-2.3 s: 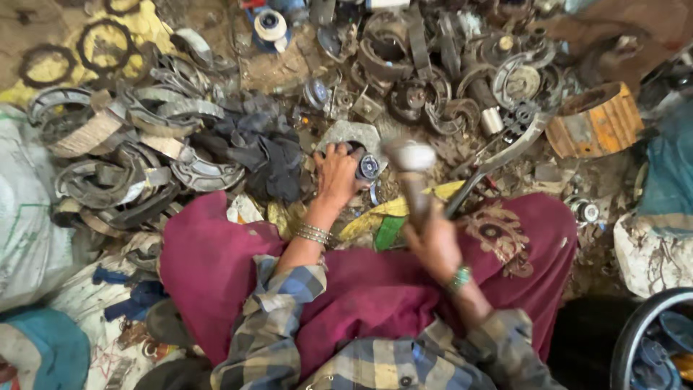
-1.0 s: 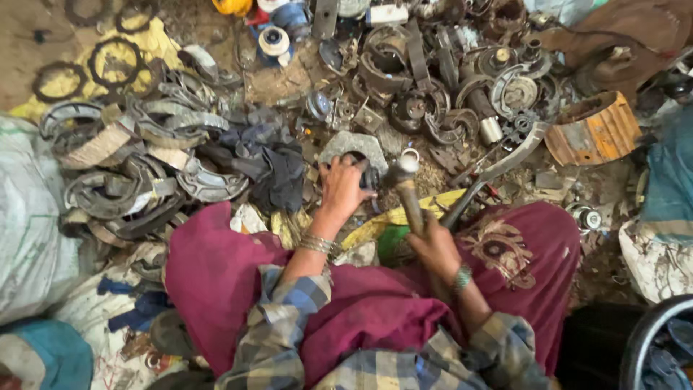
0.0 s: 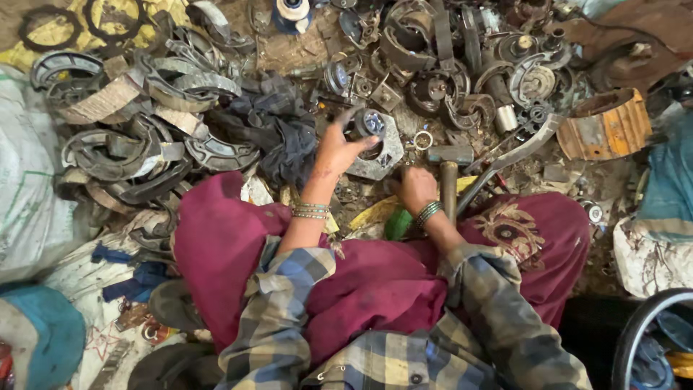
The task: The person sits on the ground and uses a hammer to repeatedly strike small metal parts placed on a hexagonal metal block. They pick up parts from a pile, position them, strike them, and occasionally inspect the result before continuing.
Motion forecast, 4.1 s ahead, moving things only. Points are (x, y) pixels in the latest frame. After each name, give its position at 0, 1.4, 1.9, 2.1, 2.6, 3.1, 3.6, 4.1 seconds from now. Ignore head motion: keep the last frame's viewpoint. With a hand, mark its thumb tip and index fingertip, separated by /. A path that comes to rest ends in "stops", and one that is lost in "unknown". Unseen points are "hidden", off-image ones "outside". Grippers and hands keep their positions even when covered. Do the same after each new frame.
blue metal regulator valve: (367, 125) (359, 108) (359, 103) (359, 104) (367, 109) (372, 134) (381, 149) (397, 193)
black ring-shaped cover: hidden (398, 162) (408, 136) (378, 141) (414, 149) (652, 256) hidden hidden
left hand: (378, 142)/(364, 106) (372, 119)/(353, 95) (373, 115)/(354, 91) (375, 113)/(357, 91) (381, 121)/(360, 96) (375, 147)/(369, 122) (383, 168)/(380, 131) (396, 213)/(415, 179)
right hand: (382, 179)/(401, 176) (382, 161)/(392, 153) (395, 132)/(390, 130) (365, 139)/(367, 132) (412, 140)/(403, 139) (635, 259)/(635, 256) (559, 253)/(568, 221) (404, 176)/(390, 172)

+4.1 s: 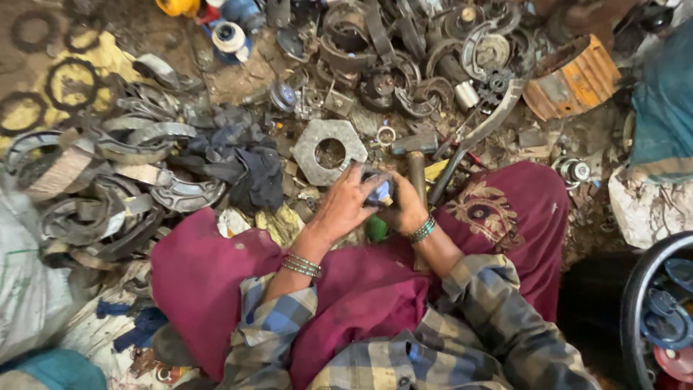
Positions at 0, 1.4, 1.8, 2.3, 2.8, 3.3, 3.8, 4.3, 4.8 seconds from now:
blue metal regulator valve: (378, 188) (319, 133) (292, 118) (329, 129) (368, 164) (370, 161) (375, 156) (379, 164) (355, 159)
left hand: (379, 209)/(389, 172) (310, 136)/(312, 128) (271, 125)/(277, 114) (296, 124)/(323, 124) (374, 169)/(364, 154) (377, 167)/(364, 150) (370, 166)/(364, 135) (385, 180)/(371, 134) (350, 148)/(345, 147)
right hand: (383, 169)/(369, 168) (392, 172)/(378, 173) outside (387, 158)/(379, 152) (364, 184)/(374, 142) (367, 182)/(375, 144) (391, 154)/(377, 160) (398, 149)/(384, 165) (402, 171)/(413, 147)

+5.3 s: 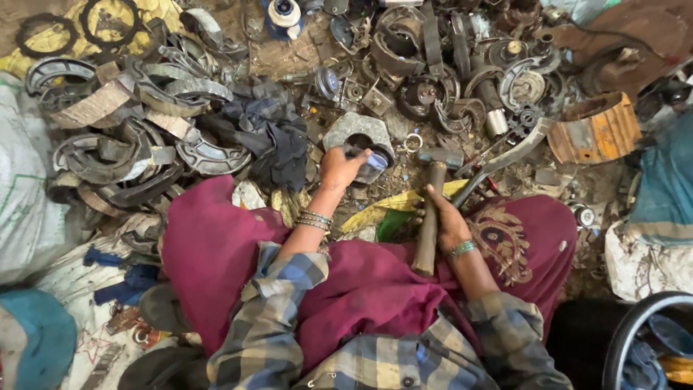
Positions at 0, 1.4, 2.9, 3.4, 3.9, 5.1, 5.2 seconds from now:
wooden-handled hammer: (432, 206) (436, 192) (416, 217) stops
blue metal regulator valve: (371, 164) (379, 160) (365, 125) (339, 104) (363, 122) (306, 111) (307, 113)
left hand: (371, 153)/(360, 155) (376, 158)/(363, 158) (356, 112)/(359, 103) (323, 97)/(325, 88) (353, 109)/(352, 100) (284, 102)/(302, 115) (286, 103)/(296, 101)
right hand: (430, 184)/(421, 190) (423, 211)/(451, 184) (403, 149)/(403, 143) outside (410, 94)/(384, 99) outside outside

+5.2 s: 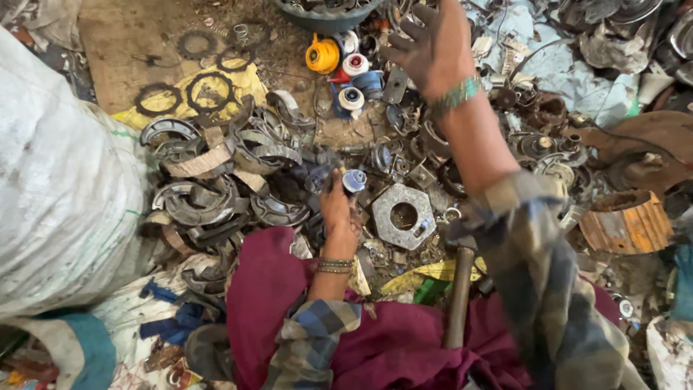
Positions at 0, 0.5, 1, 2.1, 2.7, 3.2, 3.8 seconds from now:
wooden-handled hammer: (461, 282) (461, 282) (461, 282) (455, 288) (459, 284) (421, 260) (420, 255)
blue metal regulator valve: (353, 181) (398, 196) (417, 236) (372, 226) (379, 226) (381, 228) (387, 229)
left hand: (336, 171)/(344, 169) (385, 176)/(393, 170) (413, 218)/(414, 216) (374, 213)/(362, 221) (381, 241)/(369, 226) (370, 220)/(369, 225) (370, 221)/(370, 220)
right hand: outside/(420, 7) (425, 231)/(419, 219) (427, 243)/(424, 231) (447, 262)/(445, 255) (442, 262)/(445, 259) (411, 271)/(426, 238) (413, 269)/(429, 238)

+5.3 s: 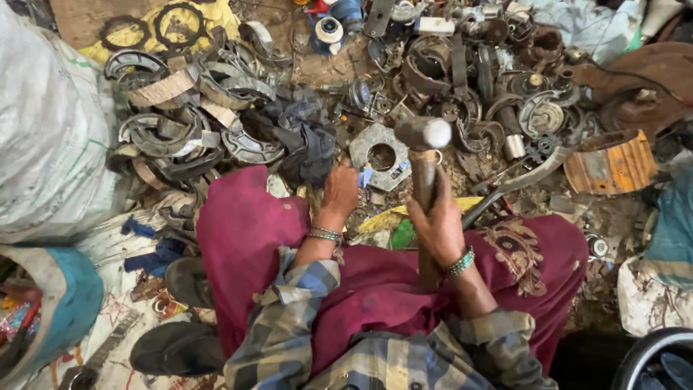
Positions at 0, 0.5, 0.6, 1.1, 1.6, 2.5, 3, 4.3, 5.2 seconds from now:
wooden-handled hammer: (424, 182) (411, 189) (418, 184) (435, 231) (437, 239) (437, 239) (437, 239) (437, 239) (437, 226)
blue metal regulator valve: (365, 175) (363, 174) (362, 176) (359, 180) (410, 210) (375, 183) (359, 172) (327, 170) (359, 169)
left hand: (351, 180)/(354, 180) (345, 167)/(347, 159) (353, 175)/(353, 177) (354, 176)/(354, 178) (395, 214)/(405, 183) (336, 157)/(331, 157) (366, 176)/(364, 162) (329, 173)/(320, 164) (366, 171)/(359, 163)
right hand: (413, 203)/(442, 170) (403, 205)/(424, 174) (407, 202)/(436, 168) (426, 223)/(434, 213) (433, 195)/(407, 193) (393, 175)/(401, 158) (395, 170)/(404, 160) outside (430, 203)/(433, 205)

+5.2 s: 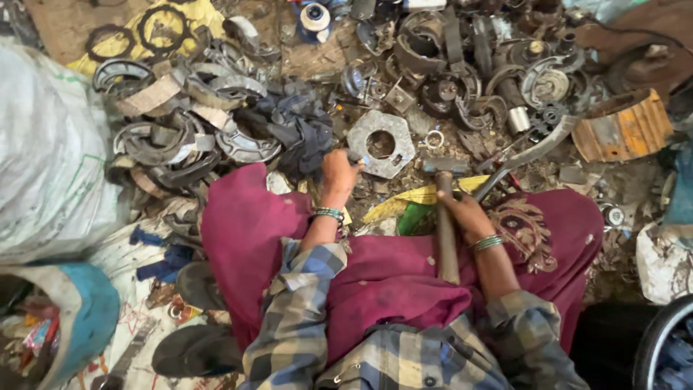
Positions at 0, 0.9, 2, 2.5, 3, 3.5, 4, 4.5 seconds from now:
wooden-handled hammer: (445, 211) (398, 180) (402, 178) (407, 181) (407, 182) (409, 180) (421, 177) (407, 193)
left hand: (367, 162)/(360, 154) (355, 143)/(356, 144) (365, 162)/(355, 160) (366, 163)/(356, 161) (366, 164)/(353, 160) (365, 164)/(354, 160) (364, 163)/(353, 160) (360, 156)/(351, 152)
right hand: (436, 188)/(440, 190) (393, 189)/(407, 162) (400, 200)/(417, 169) (402, 199)/(420, 168) (403, 199)/(421, 168) (403, 198)/(423, 166) (411, 192)/(434, 162) (398, 199)/(412, 172)

